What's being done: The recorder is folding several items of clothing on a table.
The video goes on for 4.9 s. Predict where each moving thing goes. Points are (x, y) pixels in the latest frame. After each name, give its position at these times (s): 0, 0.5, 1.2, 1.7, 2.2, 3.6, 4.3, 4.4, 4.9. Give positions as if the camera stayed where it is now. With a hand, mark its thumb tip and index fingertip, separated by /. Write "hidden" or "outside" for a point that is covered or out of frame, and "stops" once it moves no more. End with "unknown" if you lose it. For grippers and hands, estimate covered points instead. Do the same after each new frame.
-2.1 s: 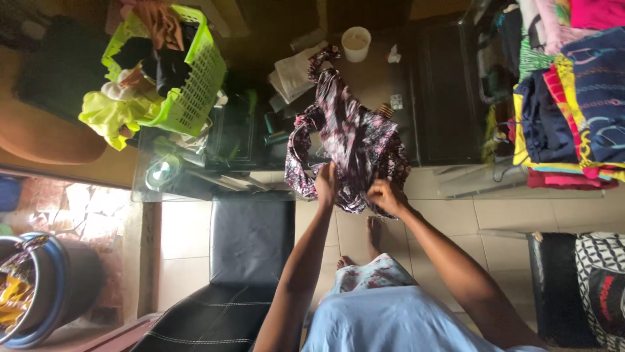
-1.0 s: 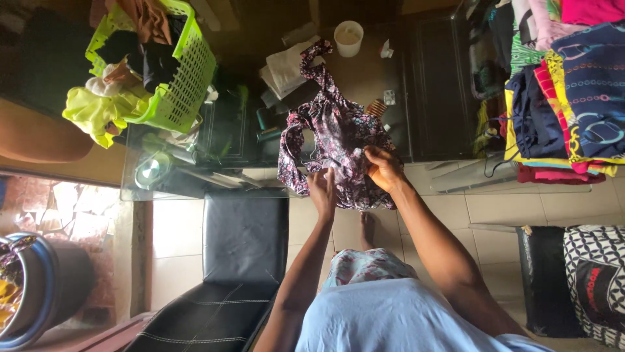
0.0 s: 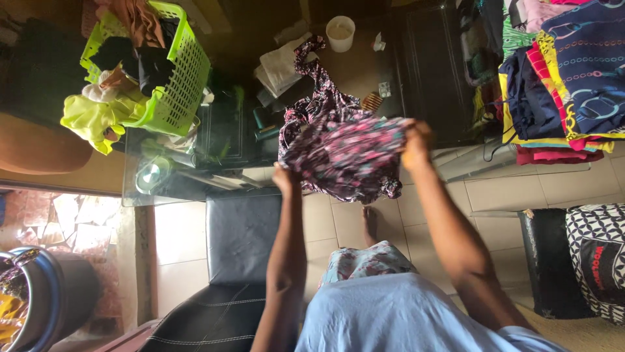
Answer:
dark floral long-sleeved top: (342, 149) (351, 146) (343, 138) (333, 149) (321, 144) (329, 160) (305, 130) (303, 132) (308, 117)
left hand: (276, 156)/(288, 162) (311, 157)/(310, 156) (220, 146)/(225, 147) (331, 150)/(317, 145) (294, 89)/(290, 86) (289, 138)/(287, 146) (223, 157)/(221, 157) (250, 149)/(245, 143) (254, 63)/(254, 67)
right hand: (407, 123)/(407, 124) (397, 134)/(400, 131) (477, 85)/(486, 81) (351, 146)/(354, 139) (328, 153)/(335, 151) (343, 120)/(350, 121) (373, 87)/(373, 86) (359, 91)/(362, 87) (313, 164)/(310, 165)

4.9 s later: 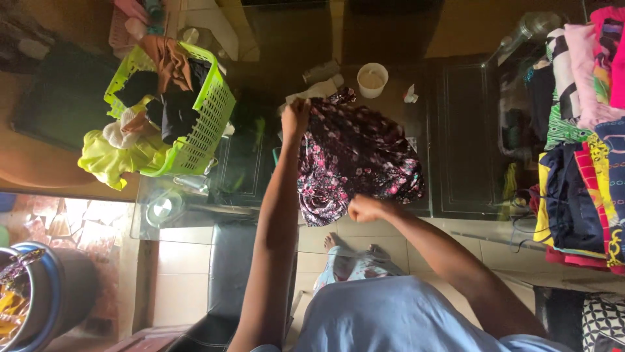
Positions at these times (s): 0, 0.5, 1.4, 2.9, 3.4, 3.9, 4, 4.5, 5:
dark floral long-sleeved top: (355, 158) (349, 148) (353, 160) (357, 173) (348, 193) (359, 180) (361, 174) (378, 204) (377, 211)
left hand: (310, 102)/(308, 104) (289, 81)/(291, 91) (303, 135)/(297, 132) (303, 137)/(306, 140) (323, 165)/(318, 155) (283, 138)/(293, 132) (281, 134)/(292, 129) (336, 161)/(333, 152) (369, 224)/(362, 218)
right hand: (353, 204)/(351, 204) (353, 199)/(354, 200) (341, 180)/(345, 184) (344, 196)/(346, 196) (359, 142)/(356, 145) (496, 77)/(493, 81) (488, 85)/(490, 84) (424, 155)/(426, 153) (415, 213)/(415, 211)

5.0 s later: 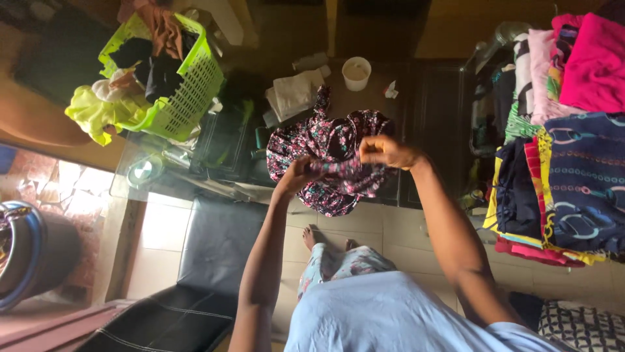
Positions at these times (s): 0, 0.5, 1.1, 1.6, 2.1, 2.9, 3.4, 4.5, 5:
dark floral long-sleeved top: (330, 159) (336, 157) (329, 248) (317, 268) (315, 252) (350, 227) (324, 265) (316, 252) (323, 252)
left hand: (324, 174)/(319, 169) (330, 182)/(331, 183) (318, 191)/(325, 197) (331, 221)/(327, 232) (309, 210)/(318, 211) (331, 263)/(328, 244) (325, 248)/(329, 242) (291, 231)/(295, 217) (317, 230)/(321, 219)
right hand: (359, 159)/(361, 158) (345, 156)/(366, 129) (333, 215)/(336, 210) (307, 234)/(307, 223) (318, 201)/(306, 207) (418, 178)/(430, 181) (342, 247)/(326, 230) (329, 221)/(331, 218) (312, 223)/(302, 212)

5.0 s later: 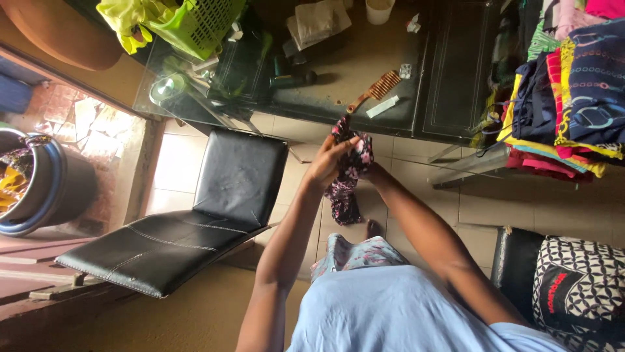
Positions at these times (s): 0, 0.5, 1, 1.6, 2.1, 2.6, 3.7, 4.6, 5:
dark floral long-sleeved top: (350, 170) (337, 184) (344, 164) (330, 165) (342, 168) (382, 149) (369, 147) (375, 72) (389, 89)
left hand: (349, 139)/(353, 131) (353, 161)/(352, 147) (361, 161)/(360, 145) (289, 145)/(290, 141) (318, 141)/(321, 126) (290, 159)/(287, 146) (287, 124)/(287, 115) (204, 8)/outside (225, 27)/outside
right hand: (339, 145)/(329, 135) (338, 135)/(326, 135) (345, 144)/(335, 137) (433, 88)/(442, 78) (342, 150)/(344, 151) (455, 87)/(468, 95) (485, 95)/(489, 92) unknown

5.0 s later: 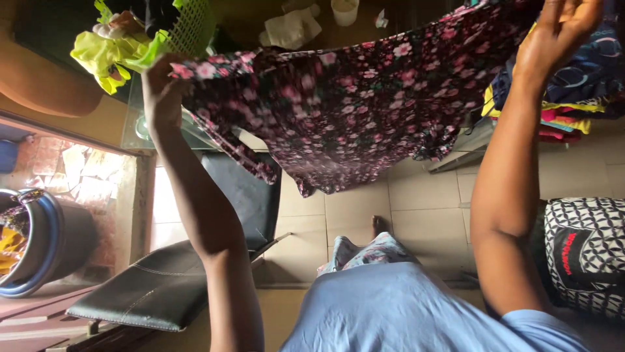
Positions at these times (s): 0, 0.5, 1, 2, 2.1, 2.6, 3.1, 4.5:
dark floral long-sleeved top: (347, 108) (356, 81) (357, 78) (352, 89) (352, 87) (347, 88) (346, 126) (351, 104)
lime green laundry basket with clothes: (156, 29) (156, 29) (156, 29) (156, 29) (156, 29) (156, 29) (156, 29) outside
left hand: (183, 82)/(180, 55) (181, 22)/(168, 13) outside (279, 11)/(270, 4) (287, 15)/outside (329, 119)/(314, 94) (329, 165)/(307, 130) (138, 41)/(110, 47)

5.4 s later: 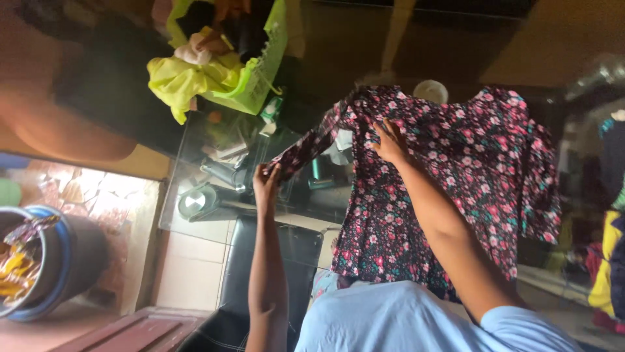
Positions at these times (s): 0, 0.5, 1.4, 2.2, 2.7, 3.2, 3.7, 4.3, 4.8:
dark floral long-sleeved top: (435, 191) (438, 190) (439, 188) (437, 189) (437, 185) (436, 187) (443, 189) (449, 187) (442, 188)
left hand: (277, 165)/(274, 165) (227, 172)/(226, 173) (290, 163)/(291, 164) (297, 171)/(299, 172) (273, 165)/(284, 163) (283, 169)/(292, 168) (192, 174)/(200, 176) (218, 163)/(215, 168) (204, 162)/(201, 166)
right hand: (371, 144)/(376, 122) (369, 137)/(372, 116) (312, 160)/(311, 160) (309, 155)/(312, 148) (312, 161)/(309, 157) (297, 170)/(290, 168) (372, 117)/(374, 113) (368, 126)/(379, 91) (340, 157)/(341, 156)

